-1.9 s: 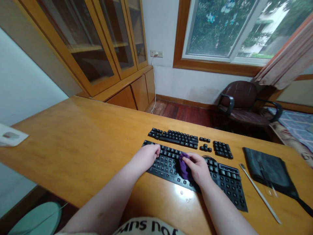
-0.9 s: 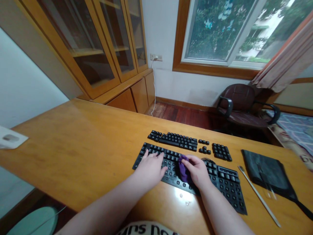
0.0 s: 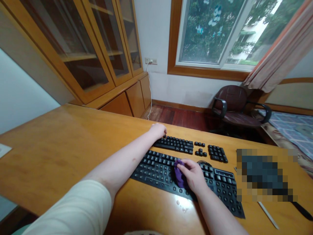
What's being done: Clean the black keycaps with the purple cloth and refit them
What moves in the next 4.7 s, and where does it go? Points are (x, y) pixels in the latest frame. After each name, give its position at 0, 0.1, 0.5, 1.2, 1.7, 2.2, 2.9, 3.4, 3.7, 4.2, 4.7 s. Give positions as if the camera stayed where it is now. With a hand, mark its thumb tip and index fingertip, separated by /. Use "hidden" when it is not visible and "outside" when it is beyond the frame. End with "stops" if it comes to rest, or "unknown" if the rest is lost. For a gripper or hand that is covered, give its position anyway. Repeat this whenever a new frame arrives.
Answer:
left hand: (164, 135)/(166, 134) (165, 134)/(166, 133) (165, 136)/(165, 136) (166, 135)/(166, 134) (175, 163)/(175, 158) (175, 164)/(177, 157) (178, 165)/(178, 157) (173, 160)/(178, 156) (175, 160)/(178, 158) (177, 162)/(177, 156) (176, 162)/(178, 159)
right hand: (177, 165)/(176, 165) (177, 165)/(176, 165) (177, 165)/(176, 165) (178, 165)/(177, 165) (183, 161)/(183, 155) (179, 165)/(178, 161) (182, 161)/(180, 160) (180, 162)/(179, 159) (182, 161)/(180, 158) (180, 162)/(178, 159) (180, 163)/(179, 159)

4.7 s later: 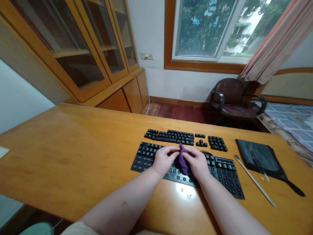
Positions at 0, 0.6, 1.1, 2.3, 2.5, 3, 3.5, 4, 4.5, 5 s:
black keycap: (179, 151) (180, 152) (181, 152) (163, 142) (159, 148) (161, 157) (161, 158) (161, 156) (160, 156) hidden
left hand: (178, 152)/(180, 150) (176, 154)/(182, 153) (178, 155)/(182, 151) (163, 144)/(165, 140) (158, 149)/(161, 148) (160, 159)/(165, 156) (160, 160)/(163, 157) (160, 157)/(162, 154) (160, 158)/(161, 156) (161, 162)/(162, 162)

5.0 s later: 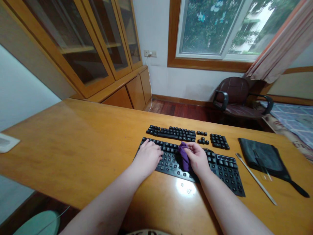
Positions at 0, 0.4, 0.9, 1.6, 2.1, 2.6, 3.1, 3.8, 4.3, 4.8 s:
black keycap: hidden hidden hidden hidden hidden hidden hidden (171, 125) (176, 118) (175, 152)
left hand: (161, 157)/(163, 157) (160, 153)/(163, 151) (160, 152)/(162, 151) (160, 153)/(162, 150) (161, 154)/(164, 153) (166, 164)/(166, 157) (165, 134)/(163, 135) (172, 124)/(172, 124) (175, 120)/(176, 118) (174, 155)/(175, 148)

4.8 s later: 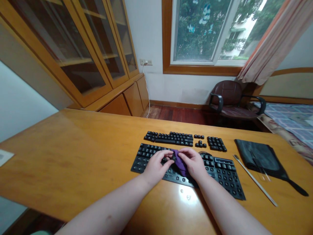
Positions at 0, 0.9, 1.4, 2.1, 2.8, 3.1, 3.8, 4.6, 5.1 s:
left hand: (172, 161)/(173, 153) (172, 159)/(172, 159) (173, 160)/(173, 158) (174, 160)/(174, 154) (173, 160)/(174, 158) (173, 159)/(175, 158) (172, 162)/(175, 161) (174, 163)/(175, 159) (172, 158)/(173, 155)
right hand: (178, 154)/(178, 153) (177, 158)/(175, 156) (177, 158)/(176, 157) (177, 158)/(177, 156) (177, 159)/(176, 158) (175, 162)/(173, 155) (174, 162)/(173, 157) (177, 158)/(175, 160) (178, 156)/(176, 156)

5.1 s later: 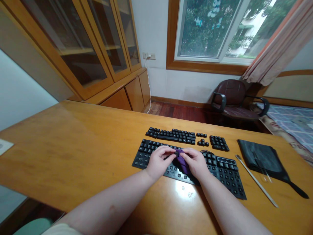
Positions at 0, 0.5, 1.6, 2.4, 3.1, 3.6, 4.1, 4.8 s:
black keycap: (177, 153) (175, 151) (166, 156) (165, 156) hidden hidden hidden hidden
left hand: (175, 155)/(175, 152) (173, 154)/(173, 149) (164, 158)/(169, 154) (165, 155)/(167, 155) (165, 157)/(167, 158) (169, 160)/(168, 159) (168, 158)/(167, 160) (173, 127)/(173, 127)

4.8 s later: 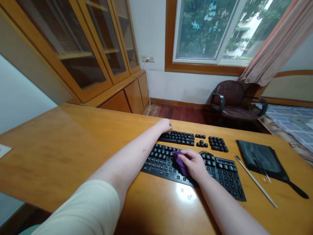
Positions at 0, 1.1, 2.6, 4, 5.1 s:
black keycap: (171, 130) (174, 125) (176, 158) stops
left hand: (172, 129)/(172, 129) (173, 127)/(173, 124) (176, 161)/(173, 158) (176, 161)/(173, 161) (176, 160)/(176, 157)

